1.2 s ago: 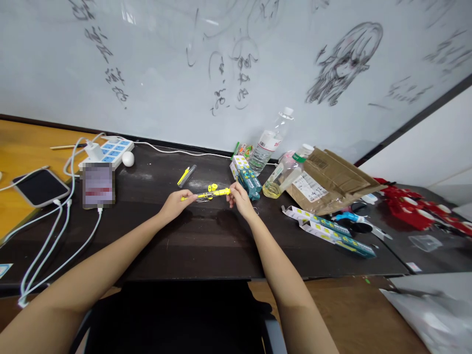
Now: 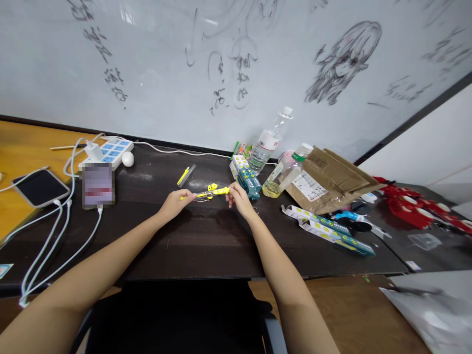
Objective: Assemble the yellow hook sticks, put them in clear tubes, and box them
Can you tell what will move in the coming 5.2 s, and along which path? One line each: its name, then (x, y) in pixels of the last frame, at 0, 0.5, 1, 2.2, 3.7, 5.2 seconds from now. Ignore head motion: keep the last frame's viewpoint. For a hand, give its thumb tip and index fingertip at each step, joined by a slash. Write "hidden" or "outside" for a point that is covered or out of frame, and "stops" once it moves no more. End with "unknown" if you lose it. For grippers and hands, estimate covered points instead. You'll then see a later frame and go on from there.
yellow hook stick: (206, 194) (207, 195) (207, 196) (209, 204) (188, 199) (191, 208)
left hand: (196, 196)/(193, 203) (196, 196)/(193, 204) (197, 197)/(193, 204) (214, 209)/(216, 192) (192, 197)/(192, 183) (209, 207)/(211, 198)
right hand: (229, 188)/(231, 194) (230, 186)/(230, 197) (229, 187)/(229, 199) (217, 200)/(221, 197) (194, 194)/(187, 192) (212, 202)/(213, 199)

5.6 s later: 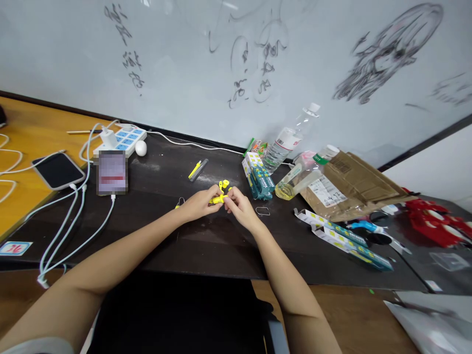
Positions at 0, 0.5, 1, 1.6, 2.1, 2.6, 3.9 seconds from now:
right hand: (225, 199)/(228, 202) (225, 198)/(230, 205) (225, 199)/(230, 206) (223, 201)/(228, 208) (224, 202)/(231, 211) (225, 199)/(226, 202) (221, 202)/(221, 197)

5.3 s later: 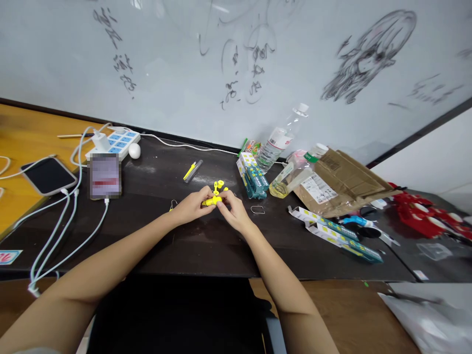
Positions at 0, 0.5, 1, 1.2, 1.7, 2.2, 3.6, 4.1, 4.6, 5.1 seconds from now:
yellow hook stick: (199, 205) (200, 207) (200, 208) (202, 206) (200, 205) (200, 204) (200, 202) (201, 202) (233, 194) (230, 194)
left hand: (215, 207)/(211, 202) (216, 210)/(214, 206) (216, 210)/(215, 207) (216, 209)/(215, 205) (215, 207)/(215, 198) (215, 206)/(214, 199) (215, 202)/(214, 200) (215, 200)/(217, 197) (217, 208)/(218, 205) (220, 217)/(219, 212)
right hand: (218, 203)/(217, 202) (216, 202)/(225, 210) (217, 201)/(228, 212) (216, 203)/(223, 208) (218, 203)/(216, 201) (218, 202)/(220, 199) (219, 202)/(221, 199) (219, 197)/(224, 197) (262, 176)/(259, 180) (238, 184)/(242, 172)

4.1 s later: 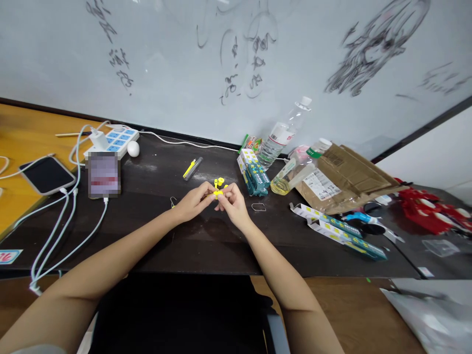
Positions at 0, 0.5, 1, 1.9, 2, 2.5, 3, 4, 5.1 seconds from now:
yellow hook stick: (201, 200) (233, 191) (230, 191) (193, 202) (190, 202) (193, 210) (196, 212) (195, 216) (195, 217)
metal wire hook loop: (259, 206) (259, 206) (259, 206) (259, 206) (259, 206) (255, 206) (245, 206) (214, 205) (221, 205)
left hand: (214, 198)/(216, 195) (216, 206)/(218, 203) (220, 215)/(219, 210) (200, 181)/(204, 181) (198, 181)/(202, 180) (207, 192)/(212, 194) (209, 192)/(213, 195) (214, 204)/(211, 205) (215, 207)/(216, 211)
right hand: (219, 195)/(224, 195) (263, 172)/(260, 177) (238, 181)/(242, 169) (219, 197)/(215, 191) (216, 199)/(213, 192) (256, 208)/(254, 204) (230, 207)/(231, 206) (215, 202)/(215, 204) (218, 206)/(212, 199)

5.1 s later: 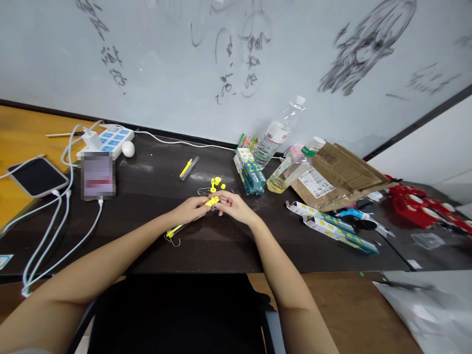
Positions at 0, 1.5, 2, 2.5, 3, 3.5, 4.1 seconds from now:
metal wire hook loop: (218, 205) (214, 207) (221, 197) stops
left hand: (212, 206)/(213, 211) (211, 205)/(209, 213) (211, 196)/(208, 205) (210, 193)/(208, 207) (209, 196)/(208, 207) (209, 196)/(202, 209) (208, 196)/(202, 209)
right hand: (215, 206)/(209, 198) (216, 203)/(215, 207) (213, 198)/(217, 194) (214, 198)/(217, 204) stops

